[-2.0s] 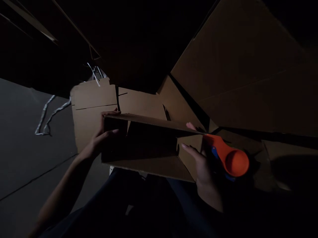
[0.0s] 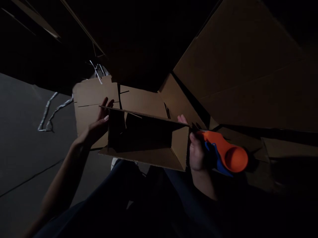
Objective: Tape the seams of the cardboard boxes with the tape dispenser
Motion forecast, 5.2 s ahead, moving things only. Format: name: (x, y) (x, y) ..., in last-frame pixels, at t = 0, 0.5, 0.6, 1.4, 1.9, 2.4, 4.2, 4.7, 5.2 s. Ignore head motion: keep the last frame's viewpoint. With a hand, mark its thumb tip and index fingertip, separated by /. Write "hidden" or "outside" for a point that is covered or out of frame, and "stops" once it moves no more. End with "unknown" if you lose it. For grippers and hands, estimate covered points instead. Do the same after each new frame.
left hand: (110, 116)/(107, 97) (121, 115)/(122, 105) (122, 114)/(122, 106) (128, 121)/(122, 109) (127, 123)/(122, 111) (128, 122)/(122, 111) (136, 169)/(137, 151) (131, 154)/(137, 153) (132, 155)/(131, 157)

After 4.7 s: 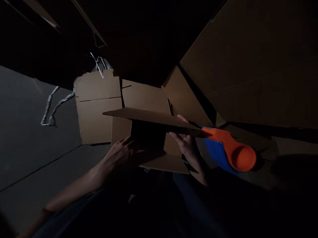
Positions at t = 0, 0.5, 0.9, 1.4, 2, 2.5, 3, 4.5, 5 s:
small open cardboard box: (149, 139) (150, 137) (150, 135) (150, 133) (150, 133) (150, 134) (150, 131) (152, 133) (153, 134)
left hand: (134, 150)/(139, 149) (134, 151)/(134, 154) (131, 148)/(129, 154) (131, 144)/(126, 148) (143, 151)/(134, 145) (148, 153)/(138, 146) (149, 137)/(145, 123) (147, 138)/(165, 127) (142, 143)/(160, 134)

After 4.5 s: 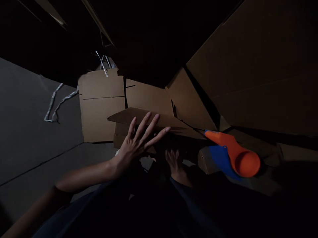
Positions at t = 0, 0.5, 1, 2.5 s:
left hand: (150, 139)/(170, 129) (145, 144)/(165, 135) (149, 148)/(164, 137) (117, 113)/(104, 103)

